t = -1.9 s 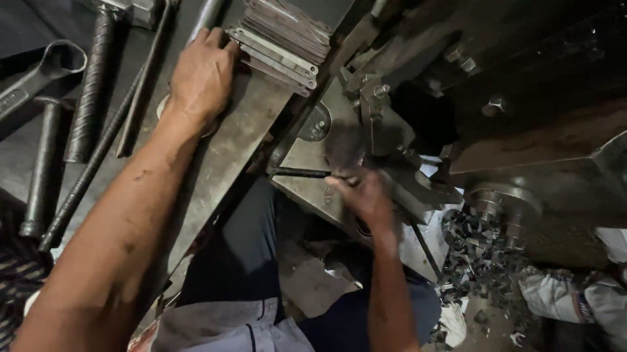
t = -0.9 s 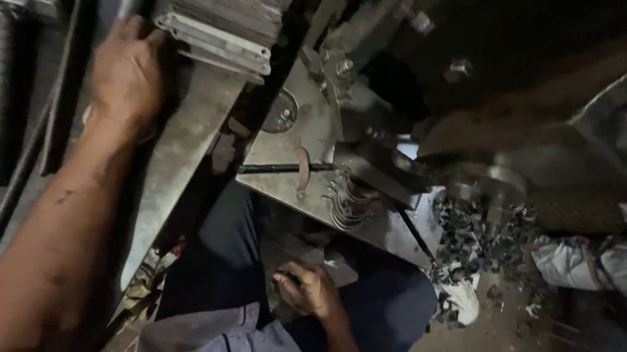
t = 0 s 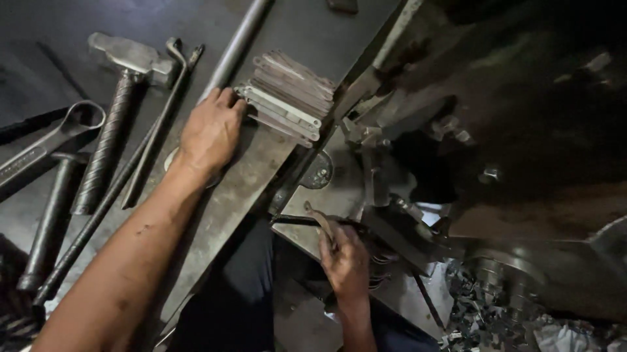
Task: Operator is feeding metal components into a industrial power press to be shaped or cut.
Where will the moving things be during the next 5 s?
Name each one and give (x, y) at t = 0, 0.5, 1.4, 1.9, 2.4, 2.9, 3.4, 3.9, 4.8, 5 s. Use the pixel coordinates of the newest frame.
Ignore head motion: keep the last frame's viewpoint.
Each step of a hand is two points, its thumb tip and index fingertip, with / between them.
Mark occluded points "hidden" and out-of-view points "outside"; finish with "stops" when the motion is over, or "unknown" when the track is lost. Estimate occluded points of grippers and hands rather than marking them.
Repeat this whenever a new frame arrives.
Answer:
rusty curved half clamp: (322, 224) (321, 231) (339, 236) stops
bunch of curved half clamps: (377, 269) (377, 269) (364, 261) (352, 278) hidden hidden hidden hidden hidden hidden
steel clamp strip with end holes: (280, 130) (280, 130) (280, 130) (280, 130) (280, 130) (295, 131) (317, 135) (320, 153) (407, 209) (394, 200)
left hand: (237, 116)/(239, 108) (234, 118)/(239, 109) (236, 106)/(242, 98) (239, 104)/(242, 98) (244, 104)/(251, 96) (260, 124)/(272, 106) (285, 119)/(283, 114) (301, 137)/(308, 128) (391, 206)/(405, 197) (389, 205)/(404, 195)
right hand: (321, 233)/(328, 225) (327, 255)/(339, 242) (338, 277)/(371, 241) (337, 290)/(358, 265) (306, 305)/(320, 284) (308, 283)/(314, 271) unknown

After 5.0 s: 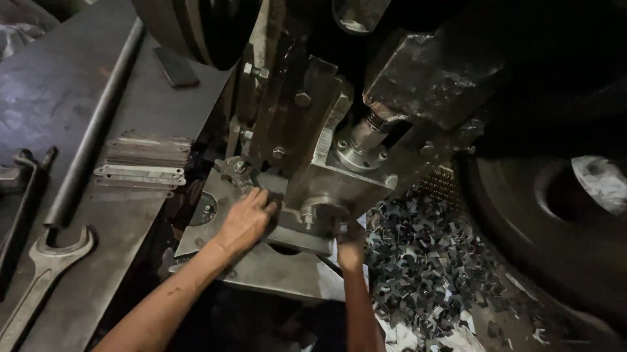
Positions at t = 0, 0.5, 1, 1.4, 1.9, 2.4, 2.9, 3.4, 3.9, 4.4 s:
steel clamp strip with end holes: (294, 212) (292, 216) (297, 211) (300, 215) (303, 219) (306, 223) (260, 267) (241, 256) (240, 261) (236, 263)
left hand: (264, 215)/(274, 202) (260, 219)/(270, 204) (97, 219)/(106, 191) (100, 210)/(107, 190) (97, 217)/(100, 204) (93, 217)/(96, 201) (98, 219)/(98, 202) (109, 219)/(111, 207) stops
right hand: (339, 230)/(342, 220) (336, 233)/(340, 223) (340, 304)/(338, 298) (300, 329)/(302, 321) (301, 324)/(305, 315) (308, 237)/(307, 229) (258, 273)/(264, 272) (235, 247)/(237, 259) (236, 252)/(244, 259) (242, 255)/(247, 252)

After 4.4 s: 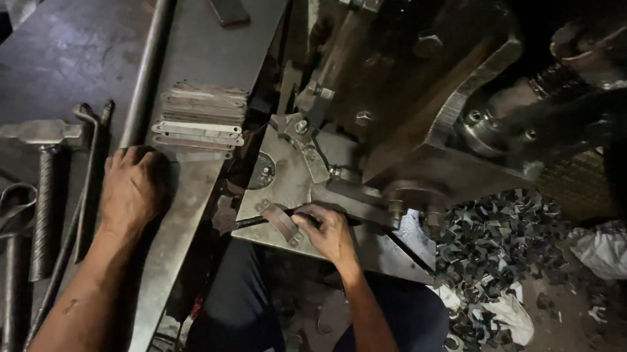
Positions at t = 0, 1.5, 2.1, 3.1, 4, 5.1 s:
rusty curved half clamp: (277, 224) (277, 224) (270, 226) (266, 222) (265, 222) (262, 218)
steel clamp strip with end holes: (284, 219) (302, 208) (298, 209) (294, 208) (294, 209) (307, 197)
left hand: (159, 173)/(160, 157) (159, 169)/(159, 151) (296, 254)/(263, 192) (288, 254)/(267, 184) (288, 251)/(270, 186) (283, 252)/(270, 179)
right hand: (295, 216)/(298, 212) (289, 211)/(292, 201) (291, 208)/(293, 201) (290, 208)/(292, 206) (301, 206)/(299, 206) (309, 210)/(304, 213)

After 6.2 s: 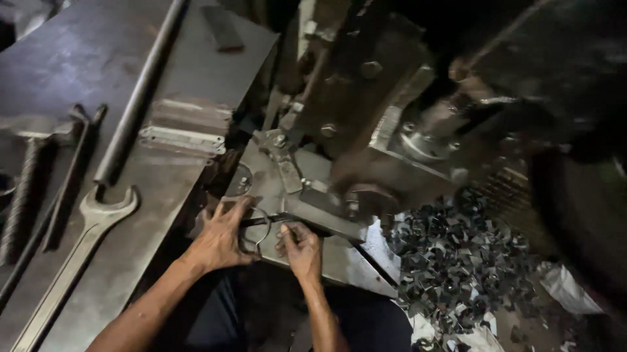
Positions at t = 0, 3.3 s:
rusty curved half clamp: (242, 229) (254, 220)
steel clamp strip with end holes: (269, 226) (283, 215)
left hand: (254, 262)/(249, 193) (168, 174)/(175, 145)
right hand: (284, 227)/(281, 232) (283, 304)/(286, 289)

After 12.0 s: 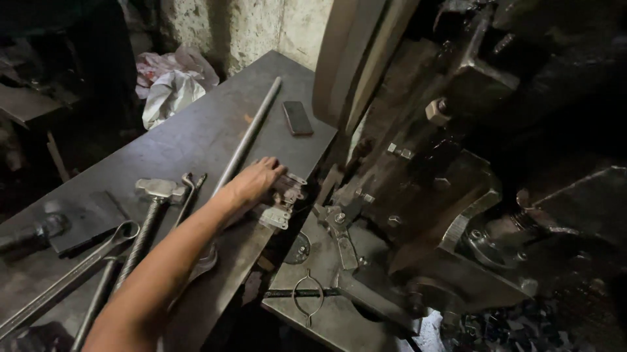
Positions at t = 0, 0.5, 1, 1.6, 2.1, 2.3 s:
flat steel strip with end holes: (284, 183) (262, 206) (273, 266) (339, 338) (353, 349) (358, 346)
left hand: (271, 184)/(282, 167) (234, 207)/(240, 193) (273, 267)/(266, 266) (334, 338)/(332, 321) (327, 315)/(333, 309) (331, 314)/(336, 308)

